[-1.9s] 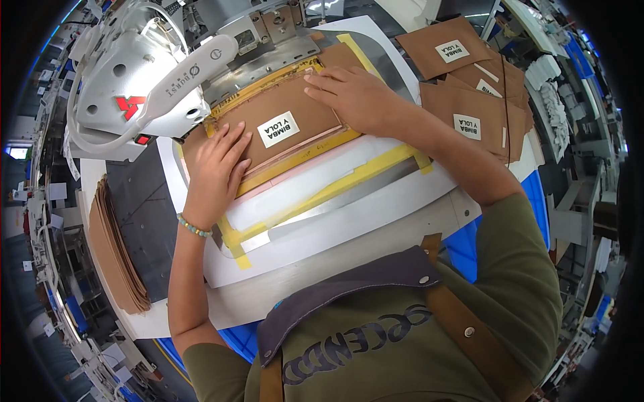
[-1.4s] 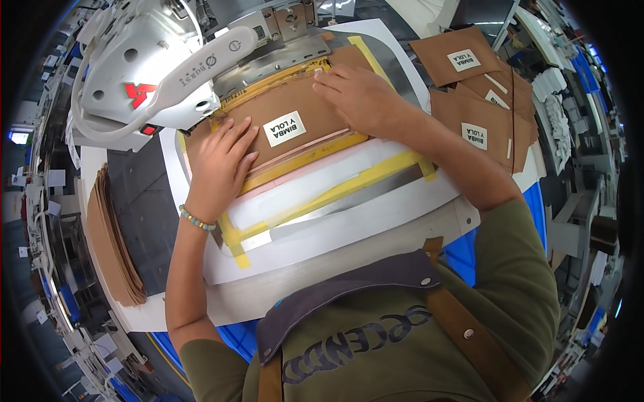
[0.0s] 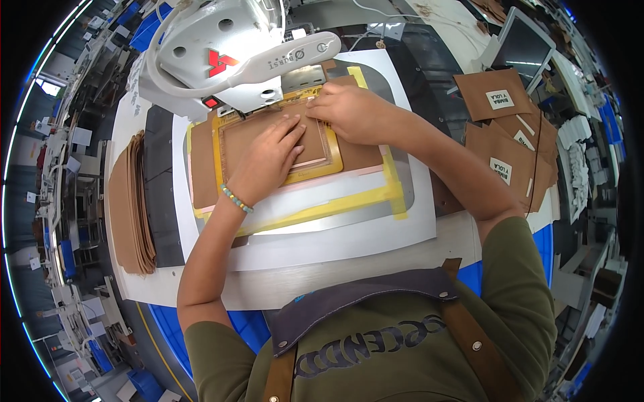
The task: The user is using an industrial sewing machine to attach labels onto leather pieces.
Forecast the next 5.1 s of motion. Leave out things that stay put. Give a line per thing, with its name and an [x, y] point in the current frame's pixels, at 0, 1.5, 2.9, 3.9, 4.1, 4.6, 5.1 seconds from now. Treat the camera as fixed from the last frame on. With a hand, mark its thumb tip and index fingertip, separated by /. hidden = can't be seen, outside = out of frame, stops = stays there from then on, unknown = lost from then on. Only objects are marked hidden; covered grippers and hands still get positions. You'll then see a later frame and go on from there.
brown leather panel with labelled pocket: [277, 144] [265, 145] [252, 121] [239, 115] [238, 114] [253, 107] [304, 88]
left hand: [300, 149]/[303, 128] [282, 178]/[293, 160] [266, 146]/[276, 133] [178, 151]/[177, 136] [172, 157]/[168, 142] [191, 149]/[189, 133] [233, 124]/[226, 117]
right hand: [328, 120]/[313, 114] [355, 111]/[343, 107] [346, 108]/[336, 105] [330, 115]/[318, 112] [311, 154]/[294, 139] [299, 158]/[288, 141] [304, 153]/[304, 138]

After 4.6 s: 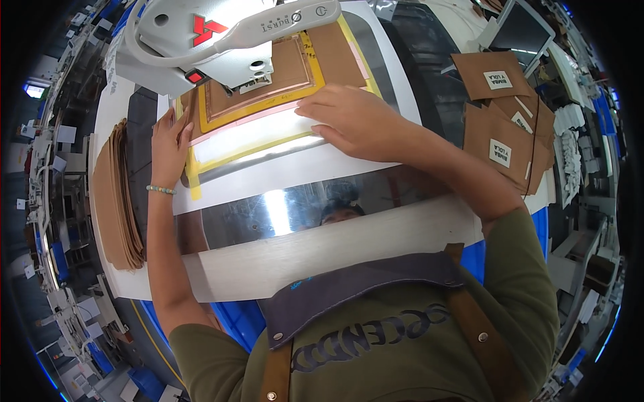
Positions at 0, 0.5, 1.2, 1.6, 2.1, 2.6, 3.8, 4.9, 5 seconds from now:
brown leather panel with labelled pocket: [260, 76] [312, 59] [179, 138] [161, 259] [217, 324] hidden hidden hidden hidden
white paper strip: hidden hidden [306, 113] [328, 86] [328, 81] [321, 104] [322, 126] stops
left hand: [187, 125]/[185, 109] [235, 96]/[227, 90] [128, 202]/[138, 213] [168, 327]/[158, 324] [242, 352]/[236, 350] [141, 278]/[127, 270] [264, 138]/[245, 107] [250, 135]/[238, 106] [248, 136]/[237, 106]
right hand: [316, 127]/[304, 109] [318, 124]/[318, 108] [322, 109]/[323, 104] [322, 94]/[323, 92] [322, 92]/[322, 89] [307, 101]/[308, 99] [291, 83]/[292, 81] [348, 65]/[346, 67] [352, 64]/[350, 67]

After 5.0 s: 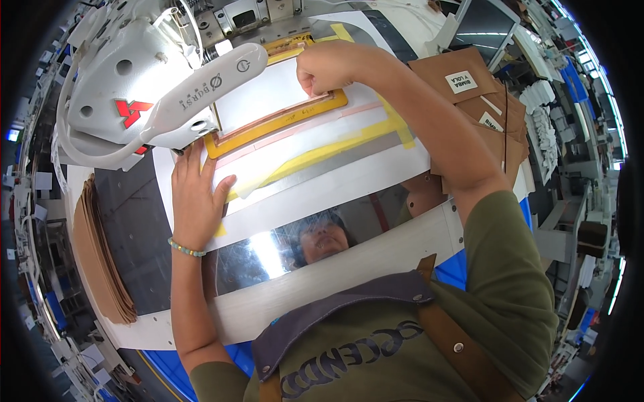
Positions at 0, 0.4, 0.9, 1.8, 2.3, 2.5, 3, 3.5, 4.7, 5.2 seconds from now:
plain brown leather panel: hidden hidden hidden [96, 269] [95, 257] [88, 252] [142, 199] [145, 198] [272, 95] [274, 93]
left hand: [228, 177]/[213, 148] [229, 175]/[213, 148] [234, 172]/[218, 146] [98, 217]/[95, 215] [94, 236]/[93, 233] [80, 237]/[81, 235] [173, 227]/[173, 210] [142, 264]/[139, 258] [193, 188]/[191, 162] [199, 190]/[200, 160]
right hand: [322, 90]/[320, 94] [317, 90]/[321, 97] [234, 119]/[229, 126] [312, 168]/[294, 156] [318, 149]/[305, 144] [318, 146]/[305, 140] [288, 163]/[277, 161] [214, 191]/[211, 190] [365, 124]/[365, 99] [367, 122]/[373, 97]

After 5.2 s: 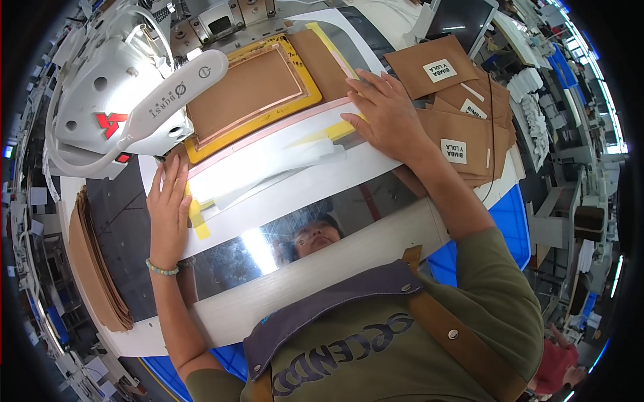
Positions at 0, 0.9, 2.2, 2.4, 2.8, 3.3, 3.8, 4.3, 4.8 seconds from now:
plain brown leather panel: [252, 95] [236, 103] [254, 102] stops
small brown leather pocket with white label: [432, 66] [432, 66] [404, 46] [293, 53] [245, 90] [244, 99] stops
left hand: [184, 195]/[185, 165] [189, 197]/[178, 171] [166, 200]/[161, 172] [163, 177]/[161, 160] [174, 157]/[174, 147] [191, 138]/[200, 116] [182, 128]/[190, 112] [185, 123]/[188, 106] [187, 123]/[193, 105]
right hand: [345, 118]/[351, 93] [353, 117]/[348, 93] [408, 41]/[407, 41] [303, 49]/[299, 48] [235, 83]/[230, 85] [238, 95]/[235, 99] [228, 121]/[214, 126] [226, 114]/[217, 112] [227, 125]/[214, 129]

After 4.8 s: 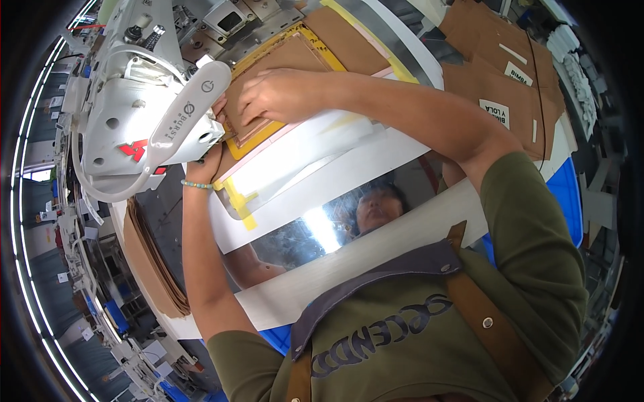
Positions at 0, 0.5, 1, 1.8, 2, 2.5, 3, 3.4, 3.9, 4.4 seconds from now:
small brown leather pocket with white label: [274, 88] [271, 87] [272, 87] [291, 122] [296, 126] [298, 132] stops
left hand: [222, 119]/[225, 101] [220, 123]/[221, 108] [217, 124]/[221, 111] [208, 174]/[205, 160] [210, 179]/[200, 162] [205, 173]/[190, 155] [229, 179]/[218, 161] [245, 143]/[251, 114] [355, 236]/[381, 220] [241, 172]/[236, 161]
right hand: [262, 116]/[249, 121] [267, 124]/[246, 135] [256, 124]/[248, 134] [268, 133]/[254, 140] [276, 139]/[260, 145] [253, 95]/[248, 87] [237, 113]/[251, 108] [287, 144]/[298, 142] [263, 152]/[276, 152] [267, 107]/[275, 106]

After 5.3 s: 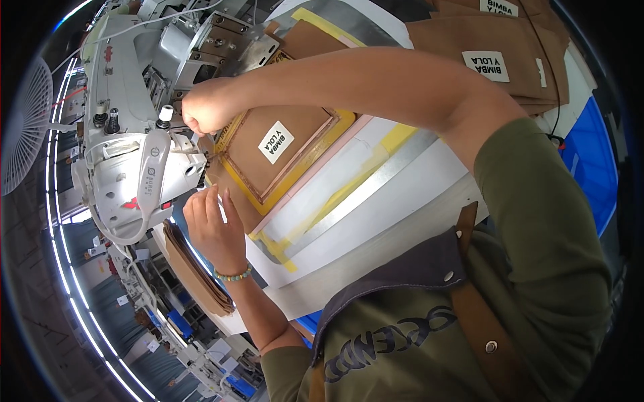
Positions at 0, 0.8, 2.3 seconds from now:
black thread snips: [556, 144] hidden [453, 215]
left hand: [224, 192]/[213, 188] [259, 176]/[249, 152] [388, 249]/[397, 243]
right hand: [209, 130]/[208, 136] [331, 158]/[335, 157] [449, 193]/[412, 183]

